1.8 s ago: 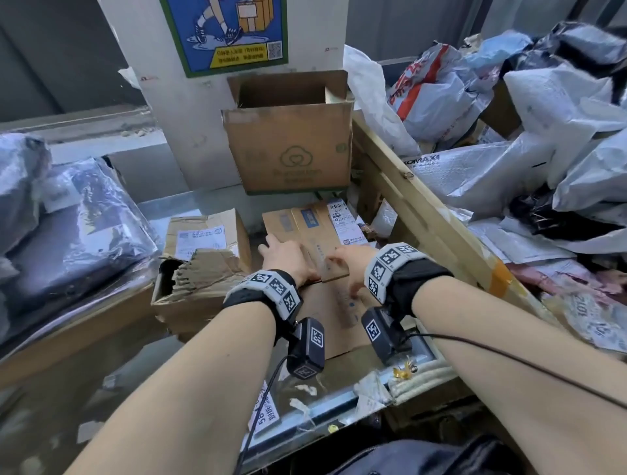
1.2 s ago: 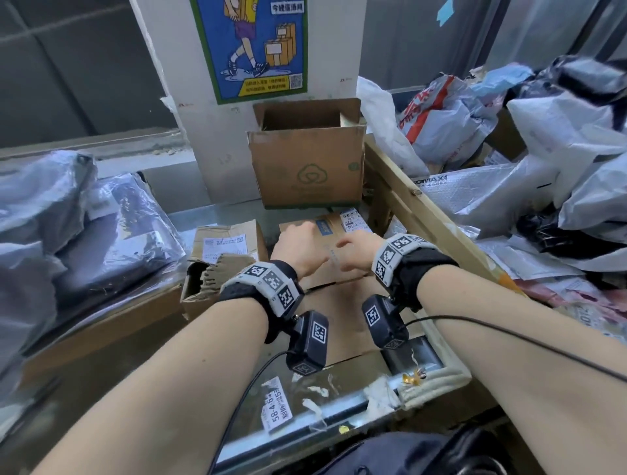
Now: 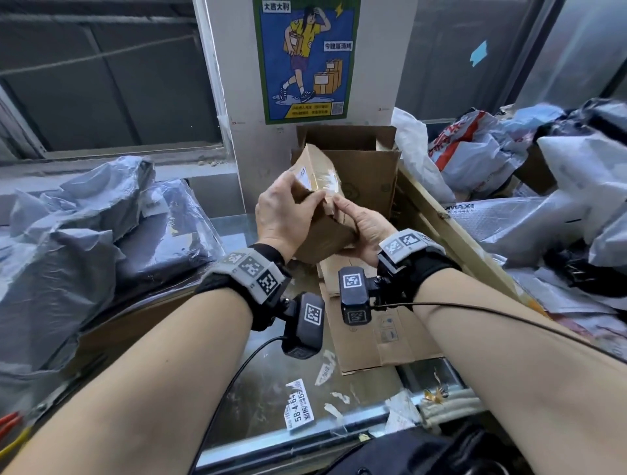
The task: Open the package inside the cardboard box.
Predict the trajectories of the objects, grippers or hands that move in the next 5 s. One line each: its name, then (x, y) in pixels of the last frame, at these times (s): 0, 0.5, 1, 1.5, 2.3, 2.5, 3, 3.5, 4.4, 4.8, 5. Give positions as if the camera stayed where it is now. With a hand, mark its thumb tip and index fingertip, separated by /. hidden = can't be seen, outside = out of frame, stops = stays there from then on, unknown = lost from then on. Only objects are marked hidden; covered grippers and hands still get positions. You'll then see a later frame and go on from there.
small torn cardboard box: (320, 208) (377, 224) (392, 224) (387, 234) (388, 236) (387, 236) (373, 236) (372, 238) (379, 241) (386, 237) (381, 237)
left hand: (324, 187)/(304, 192) (348, 176)/(336, 190) (363, 178)/(370, 201) (378, 194)/(371, 196) (371, 208)/(376, 198) (371, 208)/(375, 200) (359, 208)/(356, 205) (356, 207)/(352, 207) (362, 206)/(354, 208) (364, 204)/(354, 209) (358, 204)/(349, 211)
right hand: (331, 196)/(327, 210) (385, 182)/(379, 195) (405, 190)/(403, 192) (406, 211)/(393, 205) (405, 212)/(413, 203) (405, 208)/(402, 208) (388, 209)/(385, 198) (387, 208)/(379, 207) (390, 210)/(387, 205) (412, 199)/(403, 185) (396, 208)/(393, 202)

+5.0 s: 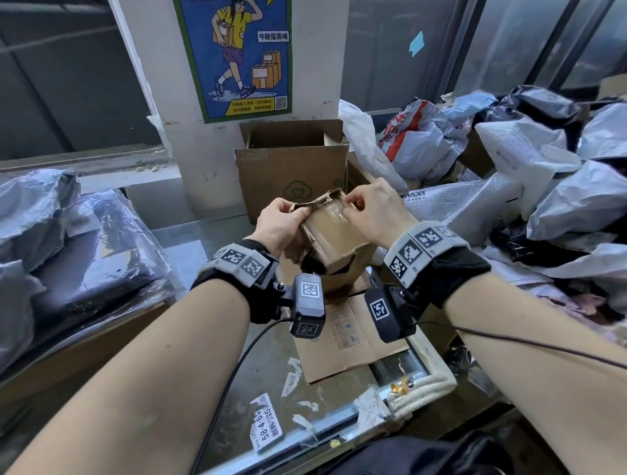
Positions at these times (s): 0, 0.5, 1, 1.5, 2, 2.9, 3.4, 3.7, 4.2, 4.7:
small torn cardboard box: (334, 236) (338, 238) (346, 237) (342, 220) (327, 249) (323, 256) (326, 256) stops
left hand: (308, 203)/(300, 211) (315, 197)/(312, 199) (376, 201)/(343, 197) (342, 226)/(322, 172) (329, 257)/(322, 201) (335, 265)/(312, 203) (339, 260)/(316, 201) stops
right hand: (346, 205)/(344, 199) (343, 199)/(342, 203) (357, 202)/(371, 205) (373, 184)/(371, 180) (344, 222)/(341, 223) (328, 234)/(340, 234) (333, 220)/(341, 224) (336, 219)/(345, 224) (323, 233)/(335, 233) (330, 209)/(344, 215)

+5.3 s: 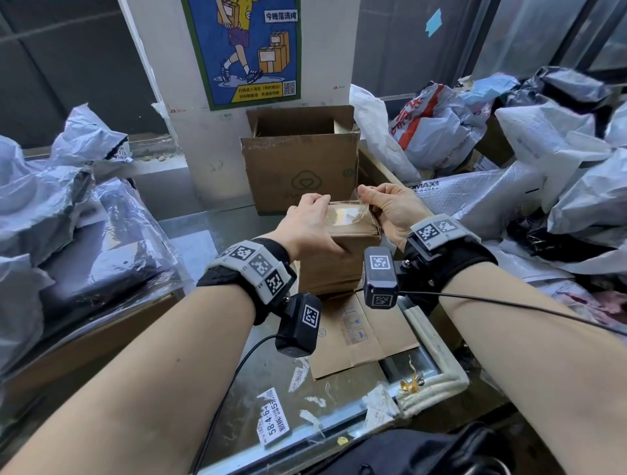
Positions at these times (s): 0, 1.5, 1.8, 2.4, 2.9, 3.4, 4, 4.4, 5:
small torn cardboard box: (337, 246) (340, 245) (338, 246) (342, 222) (328, 245) (325, 247) (334, 248) (336, 249) (327, 249)
left hand: (350, 255)/(325, 197) (365, 251)/(338, 190) (367, 248)/(337, 190) (368, 194)/(343, 146) (344, 212)/(336, 182) (332, 212)/(330, 186) (345, 216)/(344, 187) (349, 217)/(347, 189) (334, 219)/(335, 189)
right hand: (357, 190)/(371, 198) (402, 183)/(384, 194) (401, 191)/(386, 199) (388, 135)/(370, 155) (369, 177)/(353, 184) (367, 183)/(358, 191) (381, 187)/(374, 195) (384, 189)/(379, 197) (373, 188)/(371, 197)

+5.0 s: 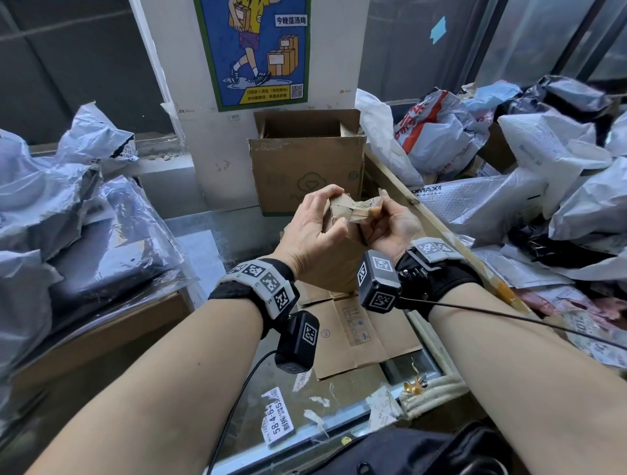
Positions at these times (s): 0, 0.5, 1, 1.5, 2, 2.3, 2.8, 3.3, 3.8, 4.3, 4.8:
small torn cardboard box: (333, 250) (324, 249) (321, 250) (317, 251) (317, 253) (318, 252) (319, 254) (324, 256) (326, 257) (326, 257) (329, 252)
left hand: (342, 220)/(342, 191) (320, 224)/(323, 196) (322, 218)/(326, 194) (315, 220)/(320, 195) (313, 220)/(319, 196) (315, 222)/(322, 197) (312, 223)/(323, 202) (324, 233)/(328, 203) (326, 235)/(330, 205) (326, 234)/(331, 208) (319, 212)/(316, 212)
right hand: (380, 191)/(377, 200) (364, 194)/(366, 206) (356, 197)/(358, 206) (350, 200)/(353, 211) (349, 203)/(355, 211) (352, 207)/(363, 215) (344, 208)/(351, 221) (347, 210)/(356, 225) (348, 213)/(363, 228) (351, 213)/(353, 219) (361, 190)/(343, 179)

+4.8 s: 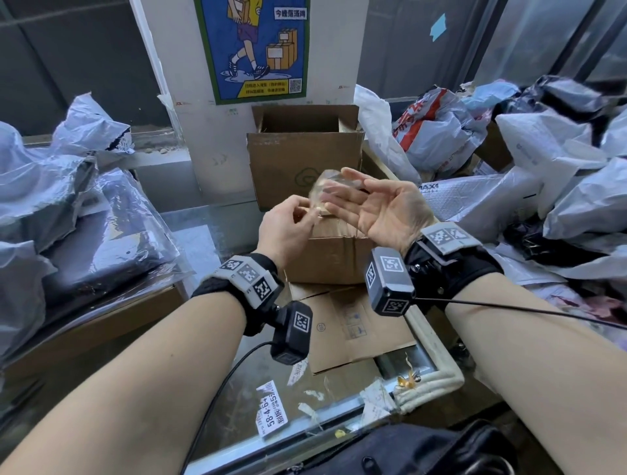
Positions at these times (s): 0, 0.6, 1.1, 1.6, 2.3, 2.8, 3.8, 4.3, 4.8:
left hand: (316, 207)/(313, 207) (308, 194)/(316, 215) (319, 216)/(324, 215) (333, 223)/(315, 203) (331, 226)/(320, 211) (339, 217)/(326, 217) (327, 225)/(322, 213) (321, 223)/(319, 216) (317, 213)/(317, 213)
right hand: (358, 185)/(340, 174) (319, 230)/(323, 227) (317, 212)/(323, 218) (331, 210)/(330, 217) (333, 209)/(335, 218) (341, 207)/(336, 214) (326, 229)/(334, 234) (331, 227)/(341, 235) (326, 225)/(337, 222)

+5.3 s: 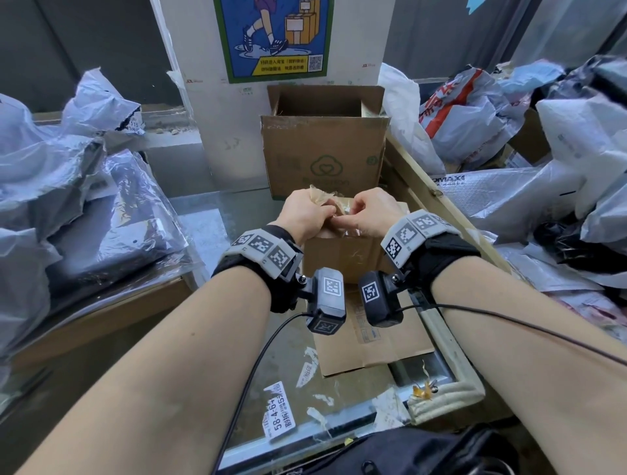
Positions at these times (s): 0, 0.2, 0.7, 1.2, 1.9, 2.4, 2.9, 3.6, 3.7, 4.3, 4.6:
small torn cardboard box: (350, 243) (350, 242) (351, 243) (352, 245) (350, 242) (353, 244) (349, 241) (352, 219) (355, 223) (359, 228) (364, 225)
left hand: (333, 208)/(333, 207) (332, 207)/(331, 208) (332, 204)/(333, 207) (335, 197)/(334, 203) (344, 204)/(333, 207) (339, 205)/(335, 206) (322, 184)/(262, 141) (345, 231)/(329, 198) (345, 236)/(332, 204) (361, 250)/(350, 218) (360, 252)/(369, 193)
right hand: (331, 219)/(356, 221) (334, 220)/(357, 223) (350, 220)/(356, 227) (332, 215)/(356, 212) (345, 219)/(357, 224) (356, 218)/(361, 224) (349, 209)/(358, 205) (352, 225)/(362, 226) (351, 223)/(367, 226) (354, 243)/(365, 227) (359, 248)/(370, 230)

